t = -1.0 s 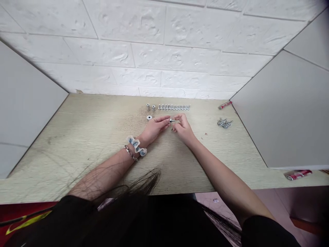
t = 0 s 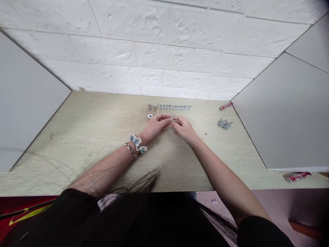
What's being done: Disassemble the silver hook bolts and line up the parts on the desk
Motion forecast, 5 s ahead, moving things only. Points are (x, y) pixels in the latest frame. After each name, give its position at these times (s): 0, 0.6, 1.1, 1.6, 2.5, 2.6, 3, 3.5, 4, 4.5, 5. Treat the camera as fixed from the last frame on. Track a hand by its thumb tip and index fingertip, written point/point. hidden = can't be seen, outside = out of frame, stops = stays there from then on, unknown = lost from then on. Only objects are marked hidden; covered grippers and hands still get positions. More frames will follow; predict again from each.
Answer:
left hand: (173, 120)/(172, 119) (175, 122)/(174, 117) (175, 121)/(168, 122) (172, 116)/(172, 124) (172, 119)/(169, 128) stops
right hand: (171, 123)/(171, 122) (174, 115)/(174, 128) (172, 119)/(172, 125) (170, 123)/(168, 121) (174, 119)/(170, 123) (172, 120)/(170, 123) (170, 122)/(169, 123) (171, 121)/(169, 124) (173, 119)/(172, 124) (172, 124)/(172, 119) (173, 127)/(175, 119)

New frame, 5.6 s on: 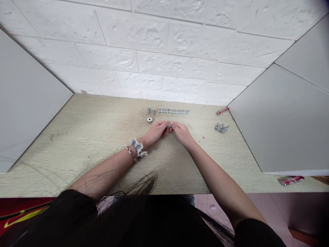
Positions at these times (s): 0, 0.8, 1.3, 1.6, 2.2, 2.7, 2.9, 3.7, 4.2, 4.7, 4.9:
left hand: (171, 122)/(169, 131) (171, 121)/(170, 131) (172, 121)/(169, 132) (171, 121)/(168, 131) (168, 119)/(168, 128) (170, 122)/(167, 132) (168, 122)/(166, 131) (170, 121)/(167, 132) (170, 122)/(166, 132) (167, 120)/(165, 129) (165, 118)/(165, 127)
right hand: (171, 123)/(170, 131) (169, 124)/(171, 127) (173, 118)/(177, 133) (170, 121)/(172, 130) (173, 119)/(172, 133) (171, 120)/(171, 129) (168, 125)/(170, 125) (175, 116)/(171, 132) (172, 120)/(172, 130) (169, 129)/(170, 121) (172, 126)/(173, 121)

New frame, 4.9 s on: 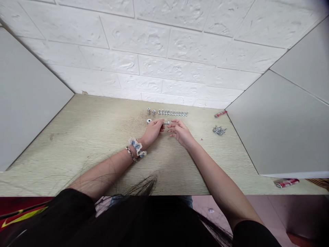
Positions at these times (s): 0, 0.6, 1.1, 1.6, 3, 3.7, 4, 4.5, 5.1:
silver threaded bolt: (166, 123) (168, 126) (166, 124) (170, 127) (169, 127) (172, 142) (173, 158) stops
small silver nut: (169, 123) (170, 126) (169, 124) (172, 127) (171, 127) (169, 123) (155, 111) (157, 99) (155, 103)
left hand: (165, 120)/(165, 128) (168, 122)/(166, 131) (165, 120)/(165, 128) (169, 123)/(167, 132) (168, 122)/(166, 132) (175, 137)/(171, 143) (177, 155)/(171, 158) stops
right hand: (171, 128)/(172, 123) (170, 123)/(169, 129) (169, 129)/(168, 123) (172, 121)/(172, 131) (171, 122)/(171, 130) (167, 124)/(167, 121) (155, 113)/(154, 110) (158, 101)/(156, 98) (155, 108)/(152, 106)

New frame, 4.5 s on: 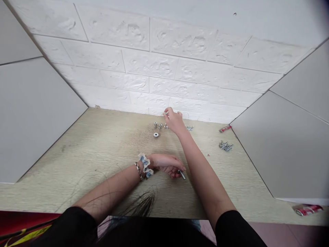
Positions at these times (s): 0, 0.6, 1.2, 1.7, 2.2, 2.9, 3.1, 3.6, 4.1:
silver threaded bolt: (181, 174) (183, 173) (182, 173) (183, 172) (183, 171) (184, 171) (184, 171) (184, 171) (173, 139)
small silver nut: (165, 114) (163, 118) hidden hidden (162, 125) stops
left hand: (186, 172)/(180, 174) (188, 170)/(181, 175) (185, 169)/(182, 172) (187, 168)/(182, 172) (188, 168)/(181, 172) (188, 168)/(183, 173) (187, 168)/(183, 173) (186, 167)/(184, 173) (173, 137)/(173, 140)
right hand: (165, 116)/(163, 113) (163, 123)/(161, 121) (153, 155)/(148, 152) (157, 154)/(152, 154) (167, 130)/(161, 128) (164, 125)/(158, 124) (164, 125)/(157, 124) (163, 126)/(157, 124) (179, 120)/(174, 123)

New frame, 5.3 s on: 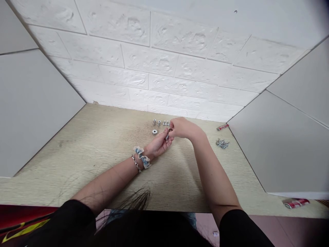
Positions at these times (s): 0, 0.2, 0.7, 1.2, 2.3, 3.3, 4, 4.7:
silver threaded bolt: (168, 136) hidden hidden hidden hidden hidden (200, 123) (193, 126)
round silver washer: (169, 130) (168, 126) (157, 130) stops
left hand: (168, 129)/(172, 131) (174, 138)/(177, 139) (183, 169)/(188, 170) (183, 169)/(185, 172) (183, 168)/(185, 170) (163, 128)/(168, 140) (178, 139)/(180, 145) (176, 140)/(179, 143)
right hand: (172, 134)/(172, 133) (172, 130)/(169, 127) (159, 133)/(157, 130) (157, 134)/(155, 131) (156, 134)/(154, 132) (171, 141)/(172, 146) (204, 123)/(201, 124) (195, 126)/(193, 126)

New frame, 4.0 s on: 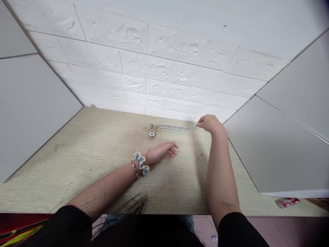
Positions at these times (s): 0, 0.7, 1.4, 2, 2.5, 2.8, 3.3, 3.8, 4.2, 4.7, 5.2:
silver threaded bolt: (196, 126) (190, 129) stops
assembled silver hook bolt: hidden hidden hidden (191, 137) (173, 140) (173, 141) (171, 145) stops
left hand: (175, 142)/(178, 148) (173, 143)/(176, 146) (173, 143)/(176, 146) (175, 143)/(177, 142) (176, 145)/(175, 148) (176, 146)/(171, 150) (174, 147)/(169, 152) (173, 147)/(170, 152) (174, 147)/(174, 149) (174, 146)/(174, 149) (174, 146)/(171, 150)
right hand: (200, 126)/(197, 127) (191, 129)/(190, 129) (215, 147)/(214, 147) (191, 136)/(191, 140) (177, 137)/(175, 142) (176, 139)/(176, 145) (173, 144)/(174, 148) (172, 144)/(173, 149) (174, 142)/(174, 147) stops

